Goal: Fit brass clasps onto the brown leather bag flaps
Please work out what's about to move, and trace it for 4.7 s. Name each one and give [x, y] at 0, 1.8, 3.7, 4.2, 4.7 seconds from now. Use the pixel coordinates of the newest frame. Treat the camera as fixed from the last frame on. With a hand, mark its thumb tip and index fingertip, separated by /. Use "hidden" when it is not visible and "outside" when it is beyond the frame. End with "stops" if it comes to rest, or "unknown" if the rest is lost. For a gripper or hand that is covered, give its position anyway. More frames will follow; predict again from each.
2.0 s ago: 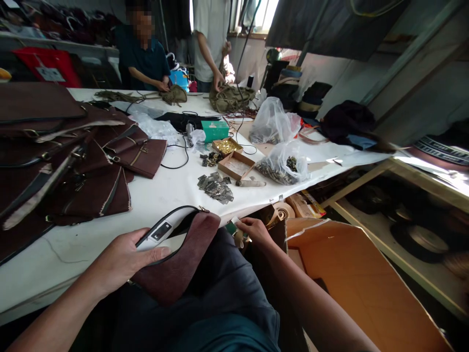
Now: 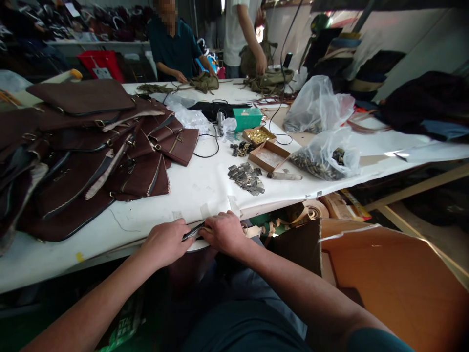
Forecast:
brown leather pouch: [192, 262] [222, 247] hidden hidden hidden
brown leather pouch: [142, 177] [142, 177] [144, 178] [150, 180] [200, 200]
left hand: [193, 237]/[186, 240] [202, 236]/[201, 235] [148, 195]/[145, 186] [163, 205]/[165, 195] [180, 232]/[187, 229]
right hand: [201, 230]/[209, 230] [267, 210]/[269, 221] [286, 231]/[282, 238] [236, 172]/[237, 176] [233, 152]/[232, 145]

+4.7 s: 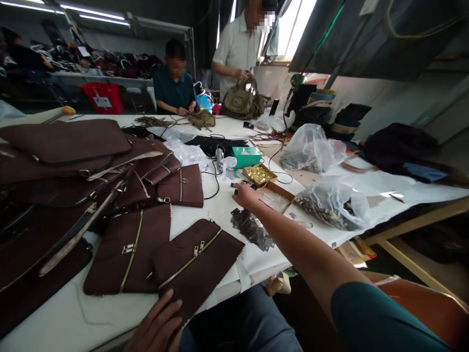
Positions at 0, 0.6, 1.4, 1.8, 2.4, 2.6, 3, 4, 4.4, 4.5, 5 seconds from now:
brass clasp: [235, 188] [203, 266] outside outside outside [191, 347] [194, 349] outside outside outside [205, 350]
left hand: [169, 329]/[179, 323] [188, 302]/[180, 277] outside/[190, 330] outside/[189, 325] [199, 347]/[195, 311] [196, 337]/[195, 307] [201, 345]/[198, 337] [198, 338]/[201, 322] [194, 348]/[200, 343] outside [181, 305]/[187, 288]
right hand: [234, 196]/[232, 188] [209, 258]/[209, 254] outside outside outside outside [219, 346]/outside outside outside outside outside

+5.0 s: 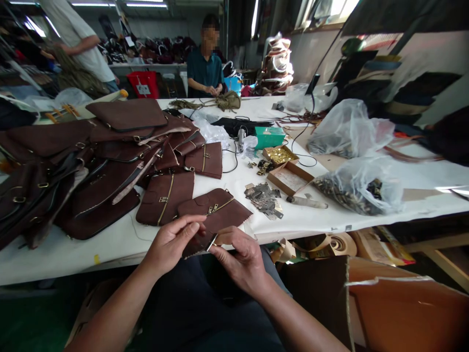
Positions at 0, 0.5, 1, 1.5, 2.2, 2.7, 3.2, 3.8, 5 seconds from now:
brown leather pouch: [215, 214] [208, 224] [207, 230] [207, 234] [206, 251] [209, 266] [218, 276] [215, 262] [213, 273]
brass clasp: [212, 242] [212, 208] [211, 211] [206, 222] [213, 240] [217, 251] [227, 253] [220, 252] [219, 249]
left hand: [199, 222]/[204, 218] [202, 209]/[197, 198] [197, 211]/[195, 203] [197, 218]/[204, 208] [201, 239]/[212, 229] [206, 250]/[220, 232] [215, 251]/[222, 234] [212, 253]/[224, 234] [212, 253]/[211, 250]
right hand: [210, 251]/[212, 252] [212, 208]/[215, 211] [211, 211]/[214, 214] [205, 225]/[208, 227] [213, 243]/[219, 247] [218, 256]/[226, 261] [227, 258]/[232, 262] [222, 256]/[229, 265] [220, 255]/[227, 259]

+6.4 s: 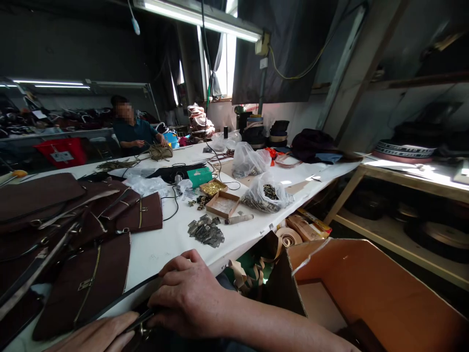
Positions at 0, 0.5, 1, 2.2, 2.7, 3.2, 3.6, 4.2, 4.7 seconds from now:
brown leather pouch: [143, 321] [117, 339] [75, 326] [134, 305] [136, 306] [131, 308] stops
brass clasp: [144, 323] [125, 330] hidden hidden hidden hidden hidden hidden hidden
small metal backing plate: hidden hidden hidden hidden hidden hidden [172, 235] [164, 298] [168, 302]
right hand: [146, 327]/[150, 304] [123, 331]/[134, 311] [84, 349]/[110, 319] [168, 298]/[176, 299] [183, 277]/[190, 283] [184, 225]/[191, 221] [173, 236]/[175, 237] [163, 289]/[162, 292] [167, 294]/[164, 295]

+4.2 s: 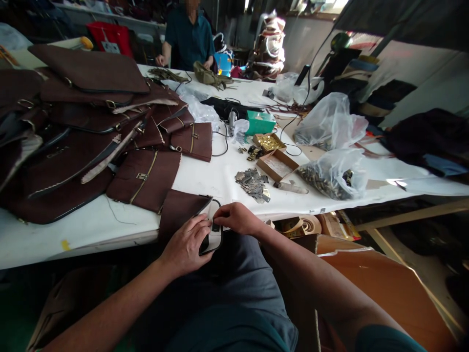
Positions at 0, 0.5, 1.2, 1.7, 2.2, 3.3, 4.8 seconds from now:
brown leather pouch: [188, 219] [187, 219] [189, 220] [188, 218] [185, 217] [187, 219] [229, 254]
small metal backing plate: [215, 226] [216, 229] [217, 226] [215, 227] [214, 230] [215, 229] [213, 235]
metal rod hand tool: [292, 188] [292, 188] [285, 187] [267, 199] [224, 202] [234, 214] [224, 209]
left hand: [212, 246]/[214, 233] [212, 246]/[216, 229] [212, 244]/[217, 231] [213, 245]/[218, 231] [212, 244]/[216, 231] [212, 245]/[216, 229] [216, 239]/[215, 249]
right hand: [217, 219]/[214, 220] [216, 223]/[213, 223] [279, 188]/[280, 181] [281, 180]/[267, 183] [217, 177]/[221, 193] [218, 209]/[227, 223] [205, 203]/[216, 219]

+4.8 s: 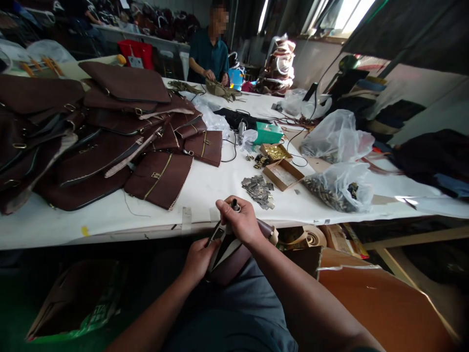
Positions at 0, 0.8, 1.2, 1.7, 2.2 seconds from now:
brown leather pouch: [233, 254] [234, 240] [234, 240] [238, 243] hidden
metal rod hand tool: [231, 210] [232, 198] [228, 204] [228, 206] [224, 214]
left hand: [221, 238]/[219, 248] [221, 226]/[221, 234] [221, 224]/[223, 232] [231, 232]/[226, 232] unknown
right hand: [217, 200]/[225, 216] [225, 185]/[226, 200] [219, 193]/[223, 205] [218, 197]/[222, 207] [211, 205]/[218, 216]

